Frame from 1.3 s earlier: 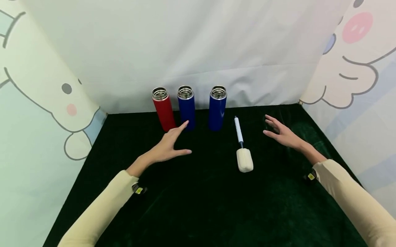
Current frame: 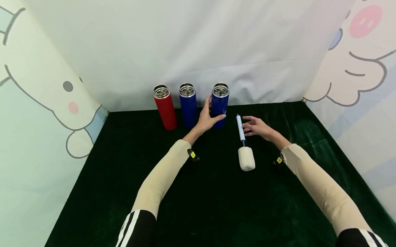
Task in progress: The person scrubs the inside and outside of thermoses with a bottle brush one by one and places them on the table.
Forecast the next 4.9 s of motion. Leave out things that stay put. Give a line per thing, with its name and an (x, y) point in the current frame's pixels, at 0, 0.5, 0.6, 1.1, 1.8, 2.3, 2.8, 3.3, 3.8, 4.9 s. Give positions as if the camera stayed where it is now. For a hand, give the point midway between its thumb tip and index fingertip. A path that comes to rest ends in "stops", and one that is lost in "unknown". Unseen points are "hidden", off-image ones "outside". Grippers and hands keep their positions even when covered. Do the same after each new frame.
blue thermos: (219, 107) (219, 107) (219, 107) (220, 111) (204, 127) (193, 136) (190, 135) (191, 135) stops
sponge bottle brush with light blue handle: (243, 139) (242, 139) (242, 139) (245, 138) (253, 133) (254, 127) (252, 119) (255, 106) (251, 92) (240, 91)
left hand: (218, 103) (219, 100) (219, 100) (220, 105) (202, 120) (190, 128) (188, 129) (188, 129) (190, 132) (190, 133)
right hand: (245, 120) (241, 123) (241, 124) (245, 122) (258, 116) (264, 109) (264, 100) (274, 87) (276, 76) (265, 74)

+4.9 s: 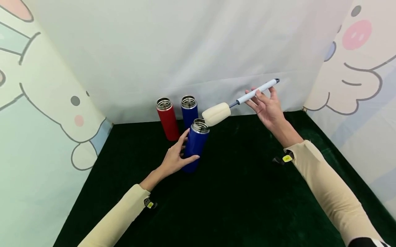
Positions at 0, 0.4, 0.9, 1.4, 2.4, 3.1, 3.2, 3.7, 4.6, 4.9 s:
sponge bottle brush with light blue handle: (240, 101) (237, 100) (236, 99) (232, 101) (227, 105) (227, 111) (227, 111) (222, 113) (217, 117) (208, 129)
left hand: (192, 143) (194, 143) (196, 144) (197, 146) (198, 146) (199, 147) (200, 147) (198, 146) stops
right hand: (264, 85) (262, 79) (261, 70) (254, 69) (246, 74) (245, 80) (245, 80) (241, 83) (233, 88) (216, 108)

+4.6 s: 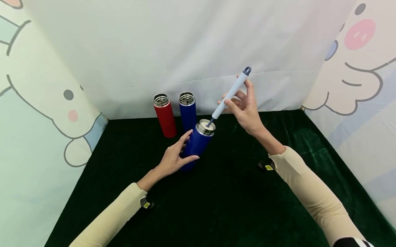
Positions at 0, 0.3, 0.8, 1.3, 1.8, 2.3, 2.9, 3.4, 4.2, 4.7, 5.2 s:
sponge bottle brush with light blue handle: (216, 115) (206, 128) (204, 125) (207, 123) (210, 118) (211, 111) (207, 117) (199, 124) (203, 119) (208, 118) (211, 114)
right hand: (233, 86) (215, 107) (216, 100) (223, 91) (228, 82) (232, 73) (221, 80) (199, 107) (212, 85) (220, 83) (224, 75)

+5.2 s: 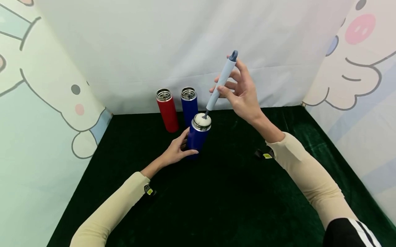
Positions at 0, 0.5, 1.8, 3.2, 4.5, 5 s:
sponge bottle brush with light blue handle: (210, 107) (213, 103) (211, 100) (212, 104) (211, 111) (202, 120)
right hand: (223, 70) (227, 62) (222, 60) (223, 67) (221, 80) (203, 103)

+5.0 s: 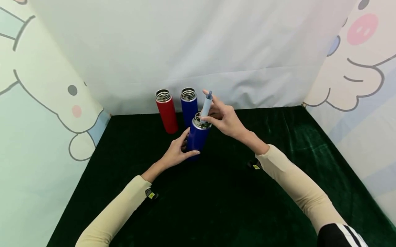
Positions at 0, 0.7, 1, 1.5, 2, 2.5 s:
sponge bottle brush with light blue handle: (202, 121) (202, 124) (204, 122) (207, 115) (210, 109) hidden
right hand: (203, 105) (210, 92) (215, 88) (217, 83) (221, 70) unknown

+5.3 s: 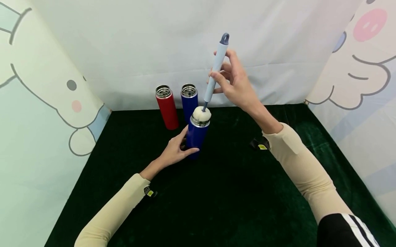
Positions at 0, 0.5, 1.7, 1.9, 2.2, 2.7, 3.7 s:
sponge bottle brush with light blue handle: (207, 99) (207, 106) (208, 109) (210, 107) (210, 105) (215, 98) (241, 60)
right hand: (213, 60) (211, 73) (214, 76) (216, 72) (217, 69) (226, 56) (266, 11)

